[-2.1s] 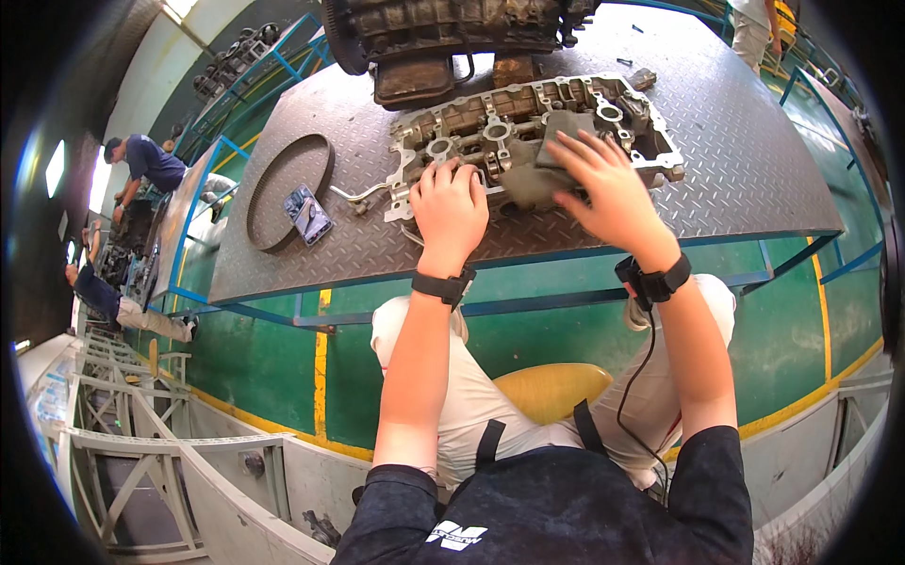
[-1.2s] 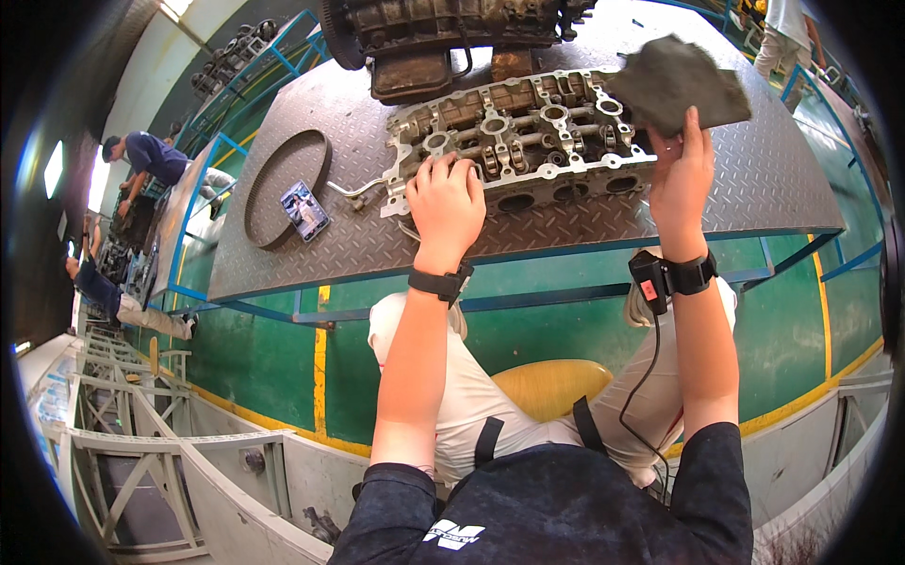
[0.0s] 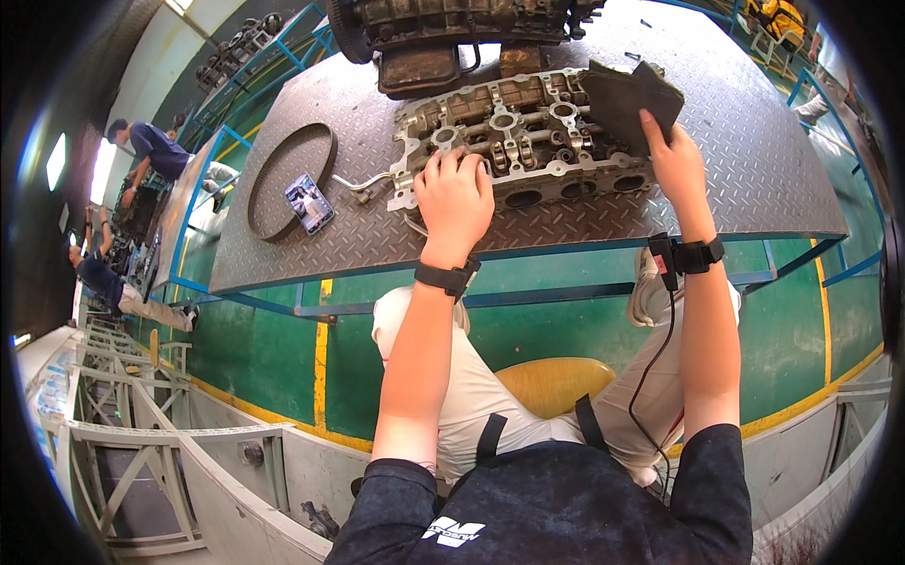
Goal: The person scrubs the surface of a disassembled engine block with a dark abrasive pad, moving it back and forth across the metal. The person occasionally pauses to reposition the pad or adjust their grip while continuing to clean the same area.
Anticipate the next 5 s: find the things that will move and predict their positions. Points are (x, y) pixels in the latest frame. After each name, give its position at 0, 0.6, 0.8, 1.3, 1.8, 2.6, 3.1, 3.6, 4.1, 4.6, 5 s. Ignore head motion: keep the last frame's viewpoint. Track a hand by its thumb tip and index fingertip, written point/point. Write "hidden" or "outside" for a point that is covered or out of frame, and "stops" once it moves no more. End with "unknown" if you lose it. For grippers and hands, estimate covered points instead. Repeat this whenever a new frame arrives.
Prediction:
dark gray abrasive pad: (631, 105) (661, 94) (680, 87) (703, 89) (558, 129) stops
right hand: (639, 108)/(646, 112) (689, 101)/(668, 107) (708, 101)/(685, 90) (653, 116)/(686, 79) (574, 192)/(567, 137) (580, 185)/(567, 137) (576, 177)/(565, 138) (579, 177)/(566, 137) (573, 179)/(565, 137) (569, 180)/(565, 136) (566, 180)/(565, 136)

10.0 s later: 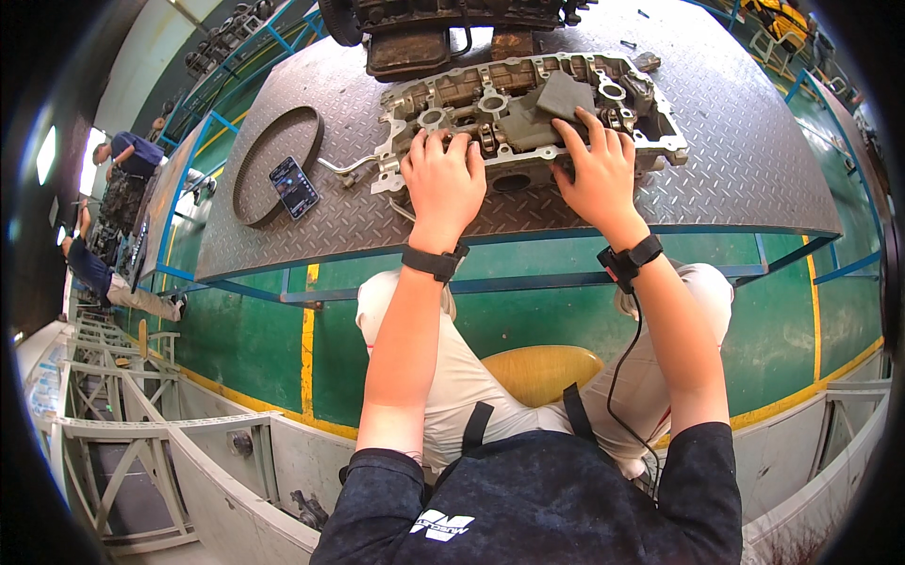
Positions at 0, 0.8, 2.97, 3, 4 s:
right hand: (559, 163)/(556, 120) (560, 163)/(557, 120) (550, 165)/(551, 119) (550, 165)/(553, 116) (565, 140)/(570, 101)

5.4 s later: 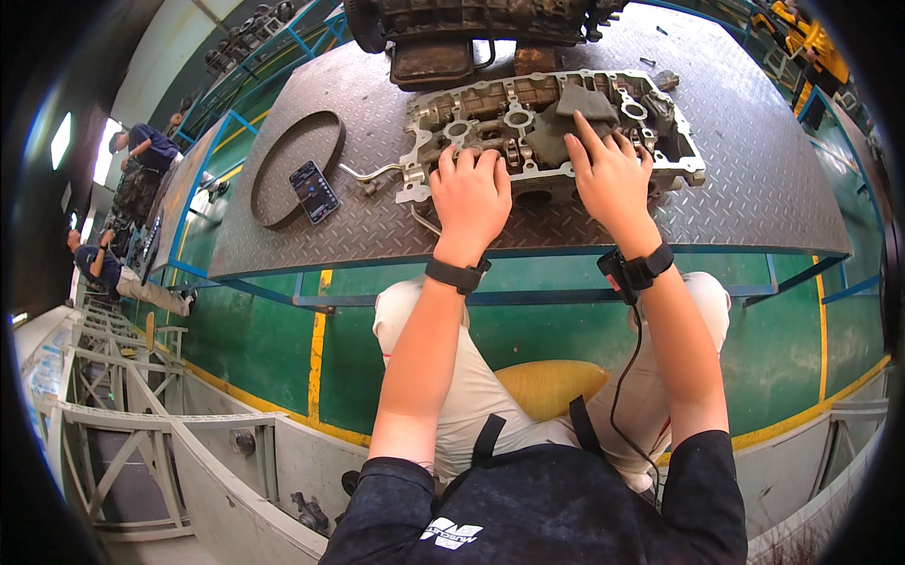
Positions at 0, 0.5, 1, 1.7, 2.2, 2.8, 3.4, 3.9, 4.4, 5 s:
dark gray abrasive pad: (571, 124) (605, 95) (639, 83) (580, 115) (595, 106) (719, 84) (651, 98) (590, 124) stops
right hand: (567, 143)/(577, 115) (607, 121)/(611, 89) (598, 157)/(608, 120) (580, 161)/(588, 139) (609, 135)/(614, 121) (725, 109)/(742, 92) (649, 131)/(661, 108) (598, 166)/(600, 138) (590, 180)/(595, 147) unknown

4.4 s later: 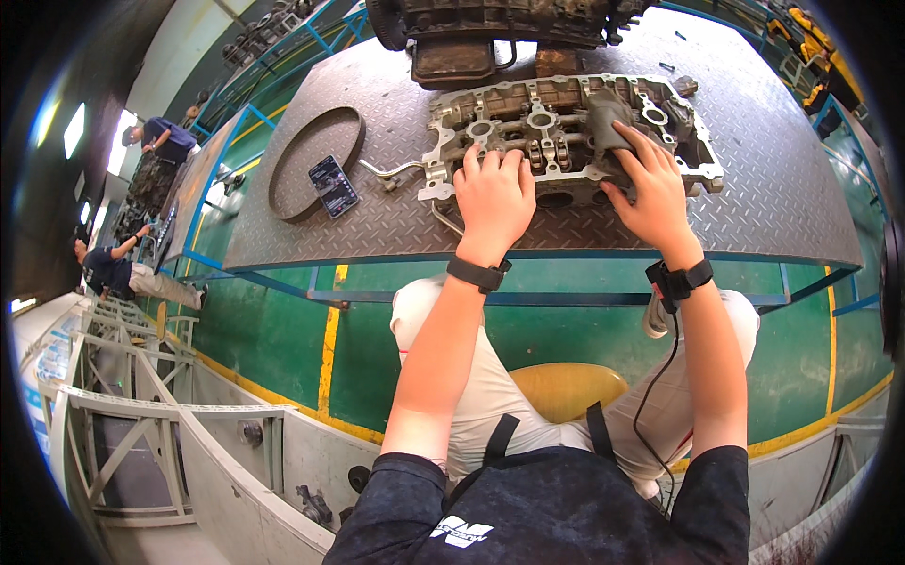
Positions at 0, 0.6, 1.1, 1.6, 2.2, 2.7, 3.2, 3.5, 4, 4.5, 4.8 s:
left hand: (523, 164)/(516, 157) (523, 165)/(513, 163) (523, 166)/(513, 165) (523, 165)/(513, 162) (523, 165)/(513, 163) (523, 164)/(513, 161) (523, 165)/(513, 161) (513, 159)/(507, 156) (494, 153)/(492, 143) (508, 147)/(494, 147) (516, 152)/(499, 143)

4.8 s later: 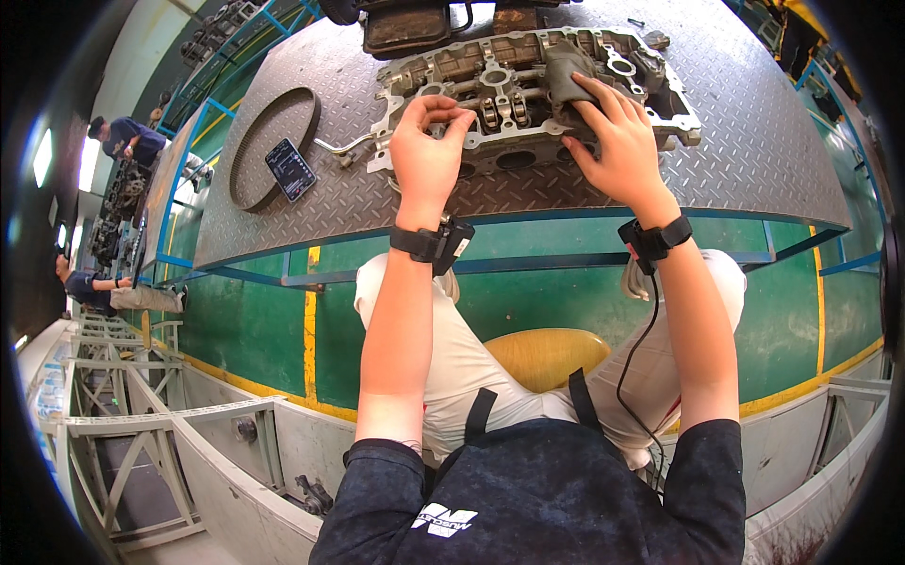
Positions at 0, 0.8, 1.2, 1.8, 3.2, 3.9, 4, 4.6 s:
dark gray abrasive pad: (568, 79) (568, 79) (567, 79) (570, 77) (530, 93) (531, 90) (531, 90) (539, 81)
left hand: (470, 112)/(452, 105) (470, 117)/(462, 107) (471, 119)/(468, 104) (520, 141)/(516, 116) (528, 150)/(523, 142) (543, 144)/(539, 111) (543, 143)/(541, 112) (540, 142)/(547, 126)

